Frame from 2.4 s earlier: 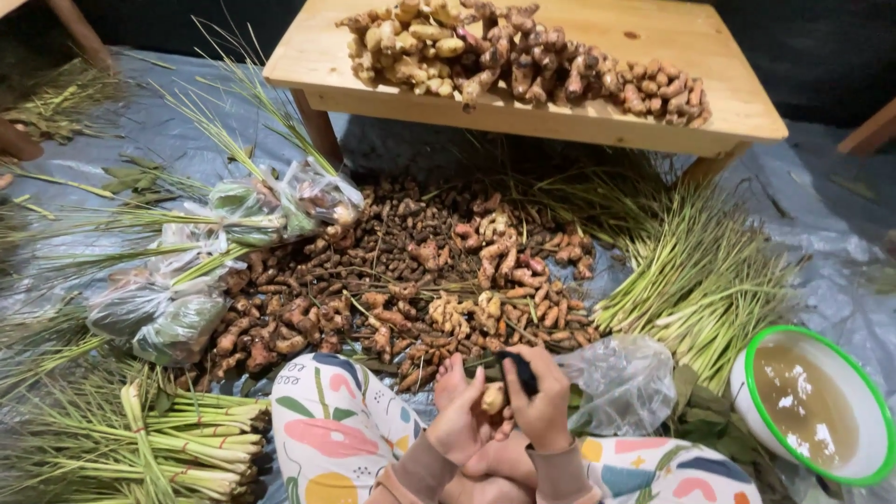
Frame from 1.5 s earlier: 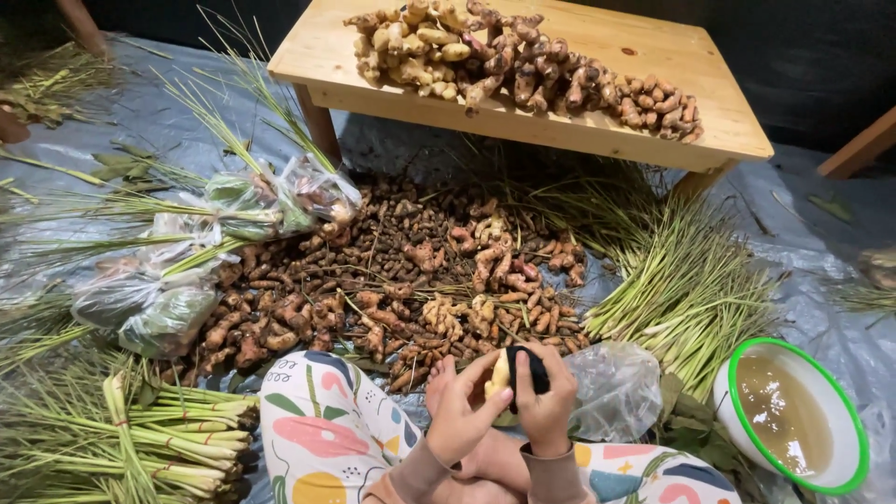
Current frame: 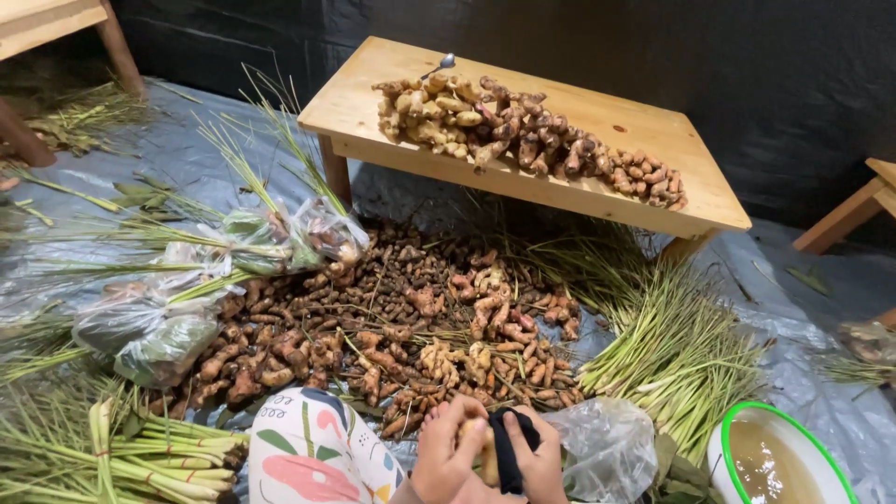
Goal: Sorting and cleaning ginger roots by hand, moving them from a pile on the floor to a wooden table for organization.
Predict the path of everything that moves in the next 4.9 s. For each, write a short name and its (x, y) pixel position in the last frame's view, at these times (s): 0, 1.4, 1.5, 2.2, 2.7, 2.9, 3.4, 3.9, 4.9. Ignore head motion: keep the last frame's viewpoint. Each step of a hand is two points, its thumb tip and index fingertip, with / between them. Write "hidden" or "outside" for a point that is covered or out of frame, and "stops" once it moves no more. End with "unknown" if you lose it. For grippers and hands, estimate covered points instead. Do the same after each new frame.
pale yellow ginger root: (489, 455) (492, 400) (501, 401) (503, 426) (498, 452) (512, 439) (491, 416) (483, 433) (482, 427)
black scrubbing cloth: (512, 442) (570, 424) (538, 414) (537, 423) (534, 441) (547, 446) (576, 449) (519, 438) (530, 447)
left hand: (477, 429)/(486, 418) (490, 415)/(498, 400) (495, 419)/(503, 403) (487, 424)/(505, 419) (496, 438)/(508, 459) (488, 419)/(517, 455) (489, 428)/(486, 407) (498, 450)/(494, 425) (494, 439)/(493, 410)
right hand: (510, 420)/(501, 421) (583, 410)/(574, 401) (541, 402)/(543, 391) (532, 409)/(530, 408) (528, 424)/(517, 414) (545, 426)/(533, 413) (593, 438)/(581, 403) (519, 414)/(510, 405) (525, 416)/(516, 409)

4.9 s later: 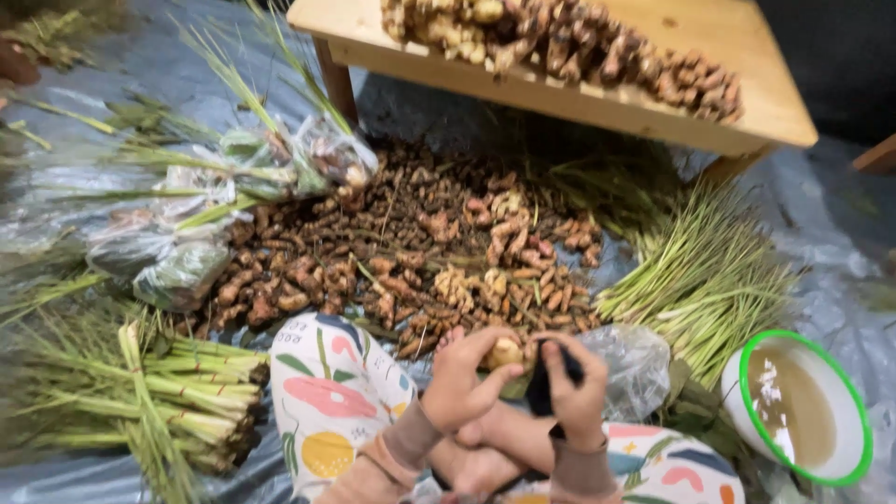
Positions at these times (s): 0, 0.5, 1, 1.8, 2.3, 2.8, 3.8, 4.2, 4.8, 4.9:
pale yellow ginger root: (503, 356) (486, 312) (500, 313) (500, 340) (482, 345) (491, 341) (507, 333) (506, 318) (535, 331) (535, 323)
black scrubbing cloth: (552, 375) (567, 363) (540, 352) (591, 366) (508, 352) (537, 363) (539, 354) (617, 343) (571, 329) (598, 330)
left hand: (514, 368)/(515, 339) (483, 327)/(485, 300) (492, 328)/(498, 303) (497, 358)/(499, 328) (489, 365)/(490, 329) (520, 401)/(537, 377) (498, 358)/(503, 331) (503, 331)/(503, 321) (521, 329)/(526, 322) (519, 325)/(523, 312)
right hand: (548, 345)/(537, 338) (569, 335)/(566, 323) (540, 323)/(536, 302) (637, 340)/(619, 327) (503, 346)/(495, 336) (531, 349)/(534, 357) (515, 343)/(523, 350) (645, 375)/(623, 322) (574, 314)/(573, 302) (604, 316)/(603, 303)

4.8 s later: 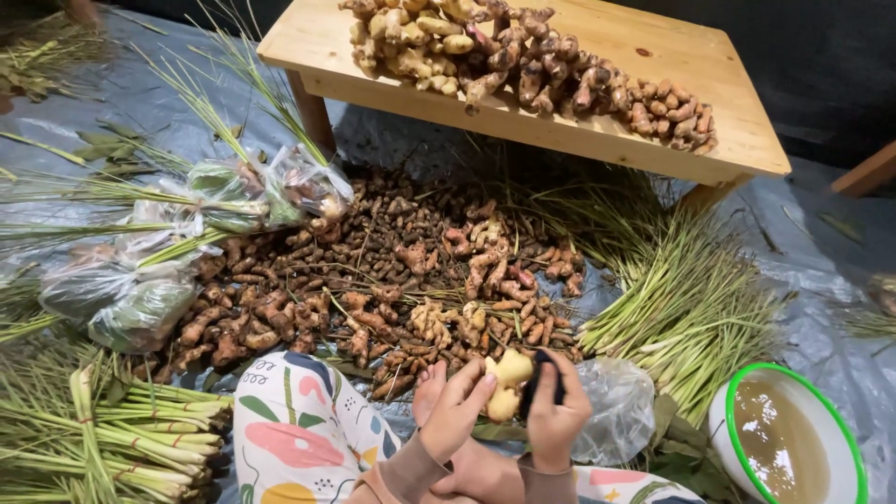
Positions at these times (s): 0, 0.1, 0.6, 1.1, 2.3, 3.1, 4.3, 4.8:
pale yellow ginger root: (507, 381) (506, 372) (499, 361) (486, 363) (469, 369) (484, 406) (488, 396) (475, 411)
black scrubbing cloth: (542, 382) (569, 383) (516, 398) (504, 409) (495, 426) (511, 401) (564, 411) (505, 387)
left hand: (491, 379)/(498, 370) (489, 375)/(494, 359) (486, 383)/(489, 357) (476, 384)/(476, 363) (450, 373)/(456, 358) (487, 438)/(489, 388) (482, 411)/(482, 394) (474, 428)/(481, 406)
right hand: (544, 366)/(544, 352) (575, 369)/(575, 354) (503, 389)/(508, 377) (490, 401)/(491, 389) (480, 412)/(477, 395) (504, 384)/(502, 373) (580, 394)/(576, 372) (504, 374)/(498, 361)

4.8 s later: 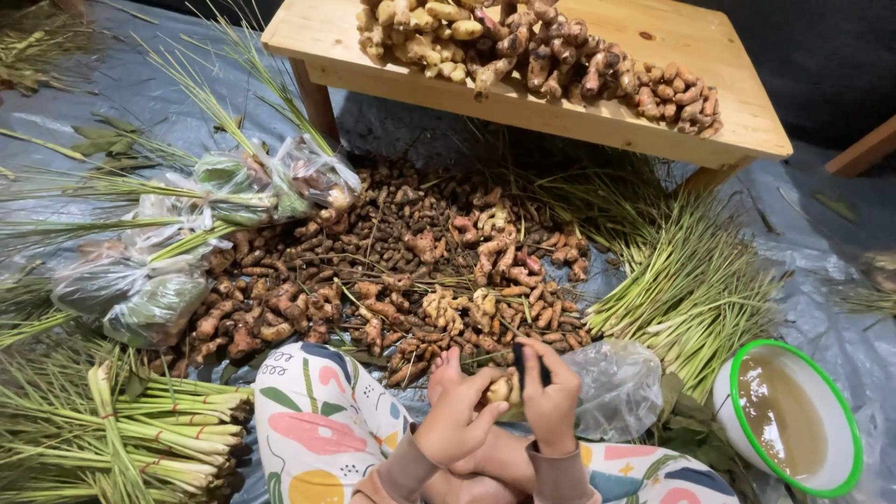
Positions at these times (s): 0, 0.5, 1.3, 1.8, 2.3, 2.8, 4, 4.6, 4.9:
pale yellow ginger root: (501, 389) (504, 387) (491, 357) (497, 366) (503, 377) (502, 373) (503, 366) (497, 384) (492, 375)
black scrubbing cloth: (529, 365) (530, 379) (569, 370) (519, 360) (578, 365) (535, 364) (542, 362) (530, 376) (521, 385)
left hand: (501, 405)/(507, 384) (504, 401)/(509, 378) (470, 357)/(494, 357) (498, 379)/(512, 373) (516, 399)/(501, 373) (514, 398)/(493, 344) (493, 391)/(495, 364) (473, 365)/(500, 366) (486, 374)/(502, 383)
right hand: (527, 352)/(521, 340) (549, 365)/(541, 340) (581, 355)/(574, 341) (514, 345)/(506, 336) (595, 345)/(579, 335) (537, 348)/(521, 348) (555, 348)/(544, 330) (536, 358)/(529, 349) (528, 369)/(526, 359)

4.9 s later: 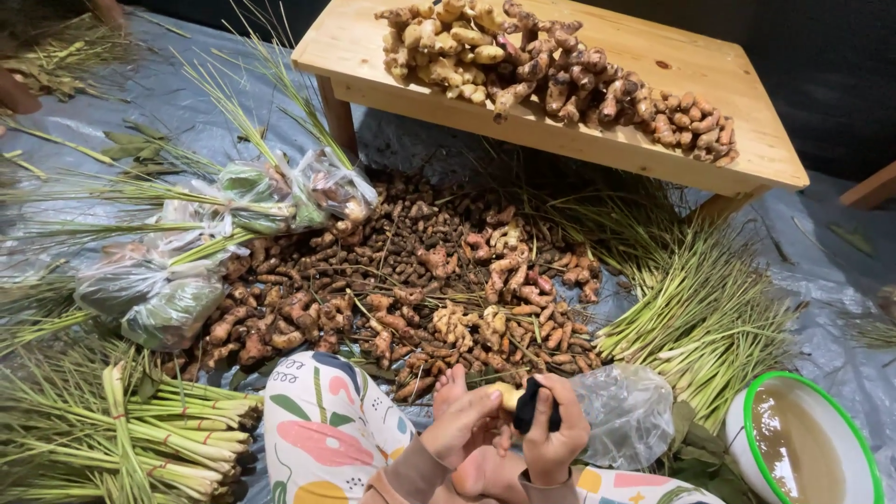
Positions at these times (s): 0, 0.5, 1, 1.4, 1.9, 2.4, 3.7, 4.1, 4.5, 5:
pale yellow ginger root: (504, 396) (500, 407) (507, 404) (495, 392) (462, 339) (438, 276) (470, 83) (448, 85) stops
black scrubbing cloth: (535, 407) (527, 403) (546, 395) (530, 403) (511, 379) (445, 308) hidden hidden hidden hidden
small yellow ginger piece: hidden hidden hidden hidden hidden hidden (318, 209) (318, 209) (318, 209) (329, 224)
left hand: (498, 395)/(514, 404) (508, 423)/(515, 395) (495, 415)/(501, 392) (480, 389)/(493, 377) (441, 339)/(457, 337) (443, 324)/(447, 307) (452, 334)/(455, 332) (447, 326)/(448, 322) (446, 328)/(446, 324) (451, 332)/(449, 329)
right hand: (541, 392)/(540, 381) (539, 387)/(531, 370) (554, 380)/(549, 359) (534, 384)/(513, 378) (493, 373)/(492, 355) (438, 292)/(442, 281) (469, 93)/(469, 74) (462, 98)/(458, 72) (393, 177)/(394, 182) (362, 237)/(356, 231)

